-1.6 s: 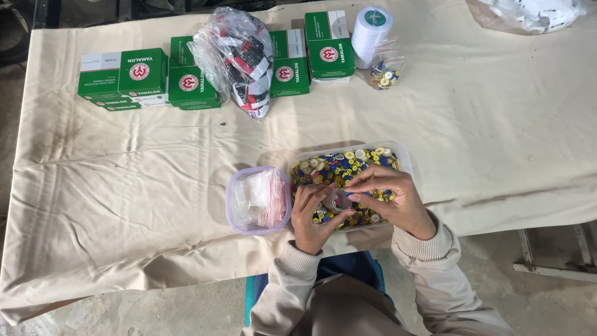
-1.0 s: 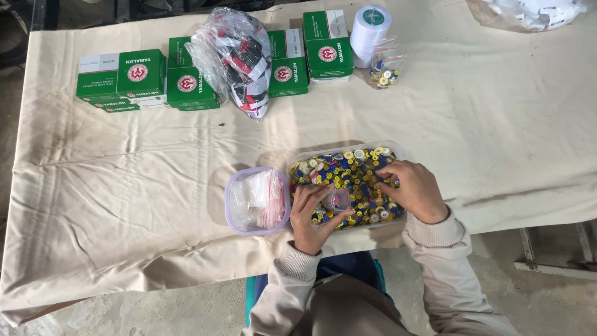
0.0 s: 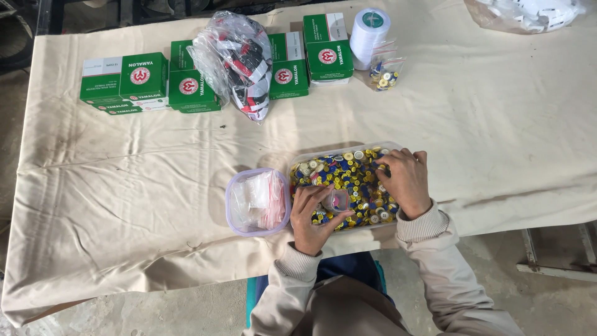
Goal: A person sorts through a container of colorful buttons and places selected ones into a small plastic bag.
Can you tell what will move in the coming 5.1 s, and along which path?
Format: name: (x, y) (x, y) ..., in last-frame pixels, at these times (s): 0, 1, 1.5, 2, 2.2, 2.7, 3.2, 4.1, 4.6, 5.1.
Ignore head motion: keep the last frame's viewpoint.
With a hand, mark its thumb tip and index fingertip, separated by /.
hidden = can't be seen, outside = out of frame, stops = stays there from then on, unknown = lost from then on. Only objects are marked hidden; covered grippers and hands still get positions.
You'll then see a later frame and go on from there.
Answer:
pinch of yellow and white buttons: (381, 168) (346, 198) (335, 200) (335, 199) (334, 199) (334, 200) hidden hidden hidden hidden
pinch of blue, yellow and white buttons: hidden hidden hidden hidden (372, 165) (369, 175) (351, 193) (351, 196) hidden hidden
right hand: (377, 171)/(378, 164) (346, 200)/(342, 192) (360, 182)/(357, 173) (373, 170)/(376, 159) (370, 168)/(372, 162) (366, 177)/(362, 168) (348, 199)/(343, 187) (345, 206)/(340, 189) (354, 190)/(350, 178) (368, 166)/(364, 155)

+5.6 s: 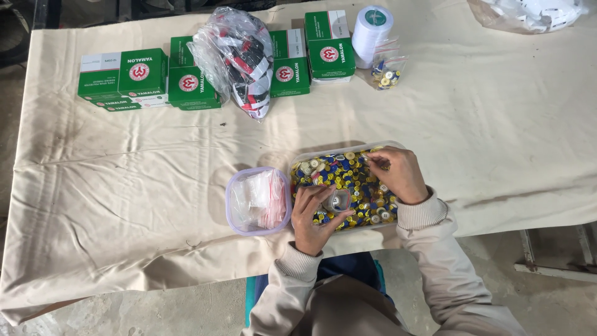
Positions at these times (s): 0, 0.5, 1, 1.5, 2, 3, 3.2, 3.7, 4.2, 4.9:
small clear zip bag: (339, 200) (338, 200) (336, 201) (333, 200) (334, 202) (340, 223) (339, 225) (336, 224) (342, 214) (402, 92)
pinch of white buttons: (370, 160) (363, 187) (348, 195) hidden hidden hidden hidden hidden hidden hidden
left hand: (352, 209)/(335, 186) (352, 209)/(335, 186) (351, 209)/(334, 186) (349, 208)/(331, 186) (349, 210)/(336, 182) (360, 223)/(350, 200) (361, 222)/(355, 208) (355, 204)/(363, 199) (360, 205)/(349, 170) (335, 218)/(333, 199)
right hand: (368, 162)/(366, 156) (372, 190)/(367, 180) (351, 201)/(349, 194) (344, 212)/(345, 201) (350, 198)/(346, 193) (354, 194)/(352, 189) (351, 206)/(357, 180) (356, 200)/(354, 183) (369, 192)/(364, 183) (416, 80)/(415, 83)

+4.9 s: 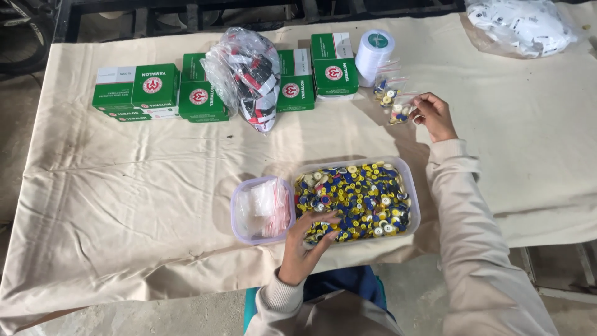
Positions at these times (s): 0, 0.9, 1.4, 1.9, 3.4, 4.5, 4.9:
small clear zip bag: (401, 112) (391, 99) stops
small clear zip bag: hidden hidden hidden (300, 181) (337, 206) (344, 211) (349, 217)
left hand: (336, 232)/(335, 213) (322, 243)/(323, 226) (279, 208)/(266, 199) (303, 205)/(302, 201) (314, 215)/(307, 192) (345, 228)/(331, 205) (348, 223)/(352, 208)
right hand: (415, 100)/(414, 103) (388, 114)/(397, 98) (404, 119)/(414, 101) (377, 173)/(372, 166) (361, 212)/(360, 209) (360, 221)/(363, 206) (350, 219)/(356, 210)

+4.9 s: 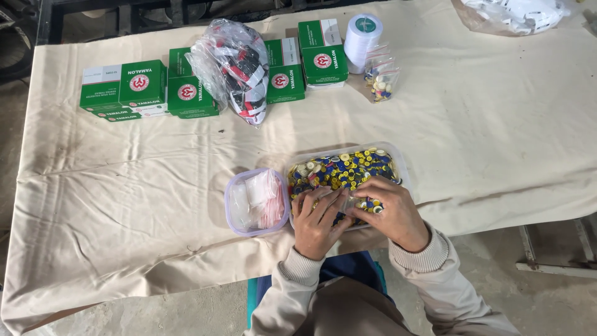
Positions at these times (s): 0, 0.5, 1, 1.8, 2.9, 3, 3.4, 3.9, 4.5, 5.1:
small clear zip bag: (345, 203) (333, 196) stops
pinch of cream and yellow buttons: hidden hidden (374, 196) (346, 194) (345, 199) (343, 199) (336, 196) hidden hidden hidden
left hand: (344, 209)/(348, 193) (345, 203)/(326, 185) stops
right hand: (346, 204)/(352, 195) (384, 189)/(385, 185) (371, 199)/(371, 195) (342, 193)/(340, 181) (337, 201)/(339, 193) (337, 201)/(337, 192) (336, 193)/(338, 191) (346, 187)/(346, 181) (364, 195)/(360, 183) (359, 197)/(358, 188)

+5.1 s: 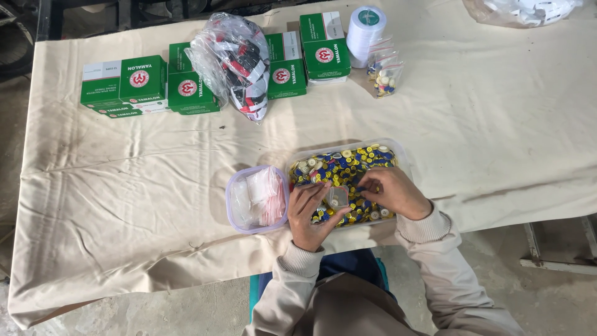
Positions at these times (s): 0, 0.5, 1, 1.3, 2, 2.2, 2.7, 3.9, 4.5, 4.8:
pinch of blue and pink buttons: (364, 188) (356, 191) (349, 193) (350, 194) hidden hidden hidden hidden hidden hidden
right hand: (361, 195)/(361, 186) (356, 198)/(352, 186) (351, 199)/(343, 187) (352, 200)/(344, 185) (342, 193)/(337, 183) (343, 196)/(337, 181) (377, 179)/(379, 172) (369, 163)/(366, 154) (355, 176)/(353, 166) (360, 171)/(358, 165)

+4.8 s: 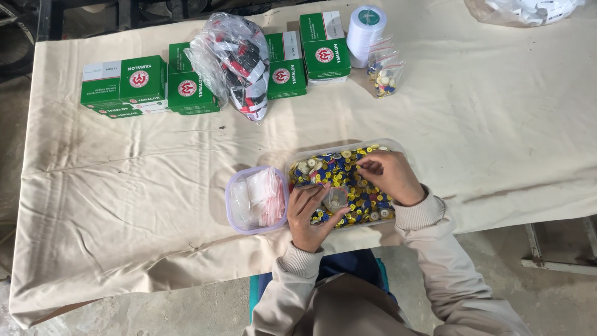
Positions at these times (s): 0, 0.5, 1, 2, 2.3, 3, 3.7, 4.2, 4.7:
yellow button: (358, 167) (346, 187) (343, 191) hidden hidden hidden hidden hidden hidden
blue button: hidden hidden hidden hidden hidden (356, 167) (348, 190) stops
right hand: (360, 171)/(357, 165) (348, 191)/(344, 181) (344, 196)/(344, 189) (361, 158)/(360, 141) (351, 179)/(346, 164) (354, 171)/(352, 164) (350, 196)/(340, 184) (344, 196)/(337, 188) (344, 190)/(334, 185)

